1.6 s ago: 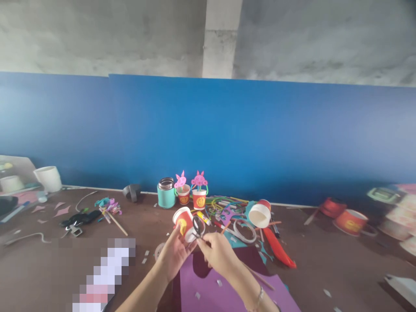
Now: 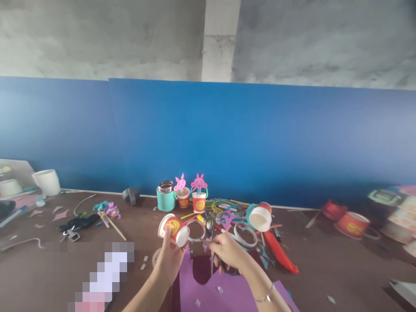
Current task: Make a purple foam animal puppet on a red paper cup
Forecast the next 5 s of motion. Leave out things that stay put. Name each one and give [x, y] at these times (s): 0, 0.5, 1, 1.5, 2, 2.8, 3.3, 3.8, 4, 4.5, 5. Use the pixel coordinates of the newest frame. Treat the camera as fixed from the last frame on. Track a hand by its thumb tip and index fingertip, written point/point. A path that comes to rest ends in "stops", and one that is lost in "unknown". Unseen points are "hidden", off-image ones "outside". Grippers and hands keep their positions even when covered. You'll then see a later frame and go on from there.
red paper cup with yellow emblem: [174, 230] [183, 234] [185, 235] [185, 236] [192, 239] [203, 240] [206, 246] [206, 245] [205, 245] stops
black-handled scissors: [213, 251] hidden hidden hidden [223, 251] stops
left hand: [171, 227]/[176, 220] [183, 232]/[189, 228] unknown
right hand: [205, 243]/[209, 255] [195, 245]/[191, 249] [197, 245]/[195, 250] [202, 250]/[197, 253] [219, 234]/[218, 234] [223, 251]/[219, 235] [232, 233]/[226, 232] [215, 224]/[208, 220] [212, 230]/[205, 225] [230, 224]/[226, 221] [243, 238]/[238, 240]

